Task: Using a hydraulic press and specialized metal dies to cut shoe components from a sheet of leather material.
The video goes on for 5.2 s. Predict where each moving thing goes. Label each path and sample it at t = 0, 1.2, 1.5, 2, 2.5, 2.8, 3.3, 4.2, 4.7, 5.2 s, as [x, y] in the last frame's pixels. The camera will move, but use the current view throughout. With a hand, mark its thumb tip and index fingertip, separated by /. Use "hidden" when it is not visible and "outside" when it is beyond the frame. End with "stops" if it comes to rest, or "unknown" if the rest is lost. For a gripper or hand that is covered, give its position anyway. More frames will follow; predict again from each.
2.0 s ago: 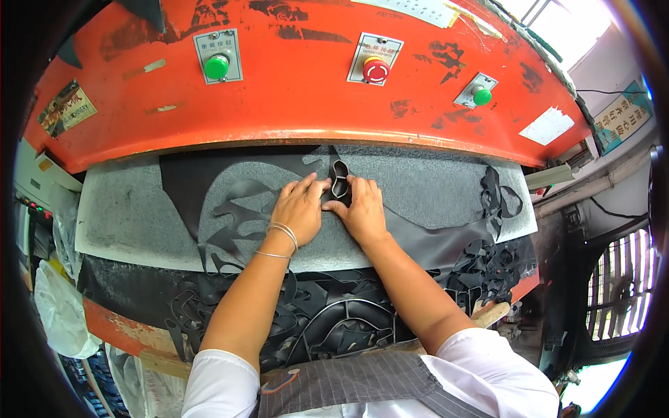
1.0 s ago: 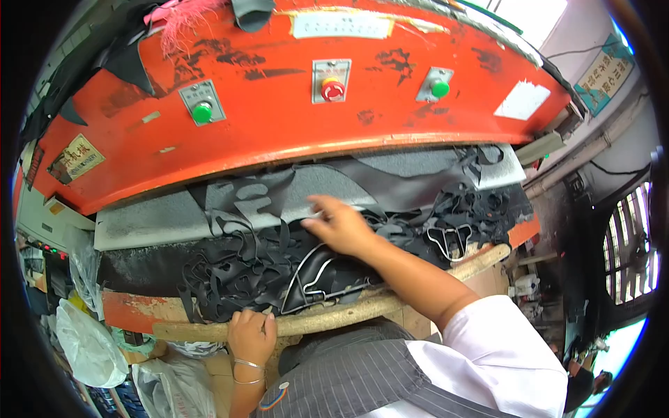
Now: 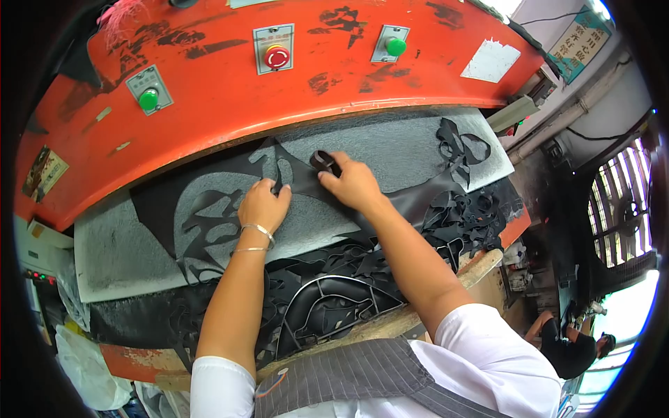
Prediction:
small metal cutting die: [324, 162] [312, 178] [312, 178] [312, 178] [312, 178] [332, 151] [329, 181] [332, 189] stops
black leather sheet with cutouts: [293, 176] [306, 208] [306, 208] [306, 208] [284, 167] [298, 172] [299, 173] [313, 209] stops
left hand: [281, 187]/[271, 186] [162, 143]/[163, 155] [248, 292]/[239, 302] [261, 337]/[256, 345] [275, 189]/[265, 183] [290, 180]/[280, 181] [310, 190]/[311, 175] [141, 150]/[140, 167] [263, 345]/[258, 352] [262, 288]/[257, 284]
right hand: [322, 175]/[332, 159] [428, 69]/[468, 57] [382, 248]/[392, 223] [371, 307]/[389, 275] [300, 201]/[318, 175] [327, 161]/[333, 159] [333, 199]/[341, 168] [414, 82]/[425, 82] [398, 286]/[403, 282] [389, 259]/[386, 248]

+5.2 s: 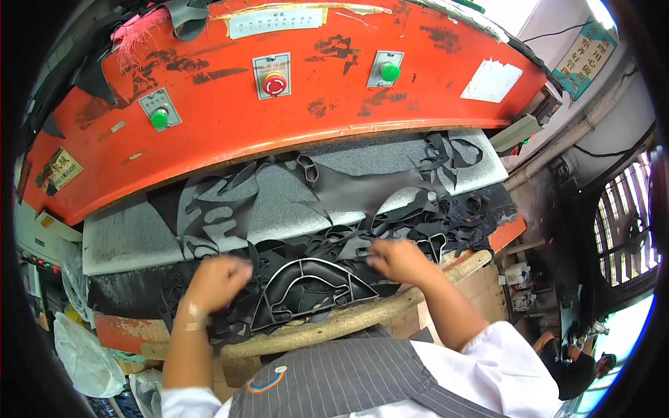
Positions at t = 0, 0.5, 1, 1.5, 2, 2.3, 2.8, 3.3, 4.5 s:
small metal cutting die: [307, 168] [322, 180] [335, 184] [334, 188] [331, 189] [331, 189] [331, 189] [328, 178] [338, 200]
black leather sheet with cutouts: [293, 178] [307, 176] [316, 196] stops
sliding press table with grey cutting board and wooden handle: [303, 235] [303, 235] [303, 235] [303, 235] [303, 235] [303, 235] [303, 242] [302, 249] [302, 249]
left hand: [252, 272]/[249, 270] [308, 188]/[300, 188] [329, 222]/[323, 205] [332, 233]/[327, 212] [191, 157]/[191, 171] [209, 210]/[201, 226] [256, 323]/[250, 329] [328, 240]/[327, 224] [272, 201]/[269, 194]
right hand: [374, 257]/[372, 247] [339, 180]/[329, 176] [344, 206]/[331, 171] [334, 218]/[336, 173] [392, 122]/[410, 109] [399, 167]/[406, 166] [390, 276]/[394, 275] [327, 181]/[347, 171] [351, 206]/[369, 166]

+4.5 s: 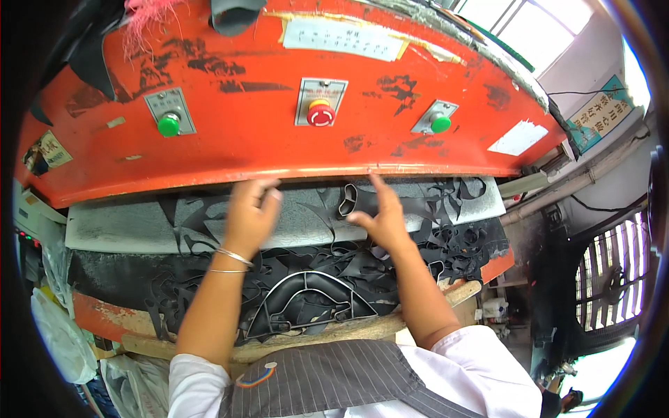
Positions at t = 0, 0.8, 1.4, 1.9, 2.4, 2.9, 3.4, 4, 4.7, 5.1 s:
small metal cutting die: [348, 200] [348, 200] [348, 200] [348, 200] [348, 200] [327, 197] [358, 199] [368, 199] stops
sliding press table with grey cutting board and wooden handle: [295, 253] [297, 247] [304, 248] [304, 248] [304, 248] [304, 248] [304, 248] [304, 248] [305, 240] [315, 246]
left hand: [270, 195]/[267, 187] [311, 337]/[302, 327] [317, 351]/[321, 338] [344, 351]/[352, 343] [360, 309]/[352, 314] [311, 222]/[310, 203] [332, 241]/[335, 224] [161, 143]/[162, 154] [316, 326]/[309, 318] [337, 286]/[329, 280]
right hand: [350, 213]/[374, 173] [351, 311]/[356, 307] [343, 363]/[342, 368] [365, 349]/[362, 351] [383, 304]/[378, 299] [316, 211]/[326, 180] [345, 224]/[355, 198] [417, 148]/[434, 139] [365, 312]/[374, 297] [343, 221]/[360, 206]

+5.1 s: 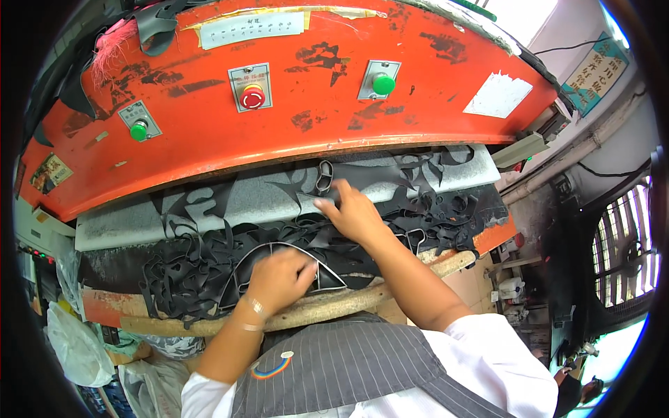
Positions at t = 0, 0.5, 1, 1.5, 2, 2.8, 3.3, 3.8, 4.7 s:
small metal cutting die: [325, 176] [326, 223] [306, 240] [343, 173] [346, 188] [340, 189] [333, 180] [327, 172] [348, 178]
stack of small black leather cut pieces: hidden hidden [298, 245] [260, 252] [285, 287] [140, 190] [280, 302] [317, 229] [328, 214]
left hand: [311, 268]/[305, 263] [321, 249]/[316, 226] [307, 253]/[296, 242] [252, 249]/[256, 242] [284, 276]/[282, 277] [150, 175]/[150, 186] [287, 296]/[277, 297] [325, 229]/[317, 222] [337, 212]/[328, 213]
right hand: [316, 206]/[335, 191] [333, 246]/[330, 228] [314, 260]/[312, 245] [334, 186]/[348, 173] [340, 213]/[346, 177] [388, 138]/[399, 135] [354, 297]/[352, 280] [322, 183]/[339, 163] [353, 207]/[350, 166]

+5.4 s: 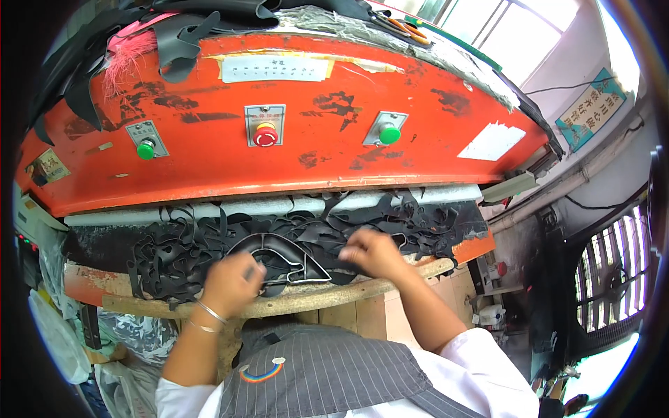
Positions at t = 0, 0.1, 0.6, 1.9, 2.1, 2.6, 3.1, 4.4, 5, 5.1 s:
small metal cutting die: [348, 170] [349, 168] [357, 157] [357, 157] [357, 157] [357, 157] [357, 157] [395, 175] [327, 156] [326, 155]
black leather sheet with cutouts: [303, 204] [303, 204] [303, 204] [303, 204] [303, 204] [303, 204] [303, 204] [309, 174] [293, 179] [290, 178]
sliding press table with grey cutting board and wooden handle: [280, 230] [281, 226] [295, 217] [288, 227] [288, 227] [288, 227] [284, 218] [293, 228] stops
stack of small black leather cut pieces: [250, 273] [275, 304] [267, 292] [278, 209] [146, 162] [230, 289] [248, 293] [303, 167] hidden hidden
left hand: [256, 266]/[245, 270] [280, 296]/[269, 297] [279, 284]/[266, 285] [286, 204]/[282, 212] [157, 143]/[160, 157] [240, 281]/[230, 286] [257, 289]/[245, 293] [312, 170]/[304, 166] [306, 184]/[304, 180] [306, 186]/[304, 180]
right hand: [341, 256]/[352, 243] [334, 295]/[340, 276] [322, 255]/[337, 243] [373, 189]/[380, 160] [370, 155]/[384, 131] [353, 265]/[358, 251] [349, 295]/[344, 274] [390, 200]/[396, 186] [328, 171]/[314, 157] [327, 174]/[315, 154]

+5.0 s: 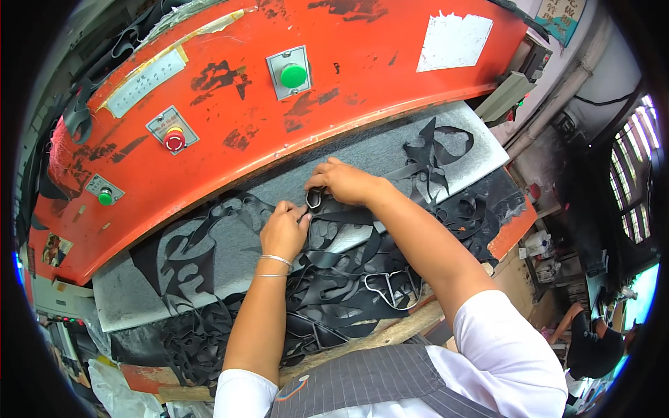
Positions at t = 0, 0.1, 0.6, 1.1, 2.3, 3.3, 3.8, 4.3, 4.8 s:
small metal cutting die: [315, 196] [313, 194] [322, 193] [323, 205] [338, 197] [259, 256] [267, 259] [242, 271] [242, 271]
black leather sheet with cutouts: [293, 214] [288, 215] [302, 216] [291, 229] stops
sliding press table with grey cutting board and wooden handle: [314, 259] [314, 259] [314, 259] [314, 259] [283, 284] [263, 300] stops
stack of small black leather cut pieces: hidden hidden hidden [128, 258] [334, 358] [287, 296] [297, 299] [262, 304] [159, 292]
left hand: [307, 219]/[304, 213] [307, 221]/[304, 212] [314, 221]/[310, 208] [125, 232]/[132, 235] [343, 351]/[337, 352] [289, 299]/[276, 282] [303, 308]/[286, 288] [265, 301]/[257, 291] [162, 287]/[163, 289]
right hand: [327, 193]/[306, 183] [328, 195]/[306, 179] [335, 196]/[322, 169] [341, 114]/[356, 98] [357, 187]/[334, 186] [259, 249]/[263, 229] [296, 272]/[267, 231] [273, 274]/[247, 226] [382, 111]/[435, 74]

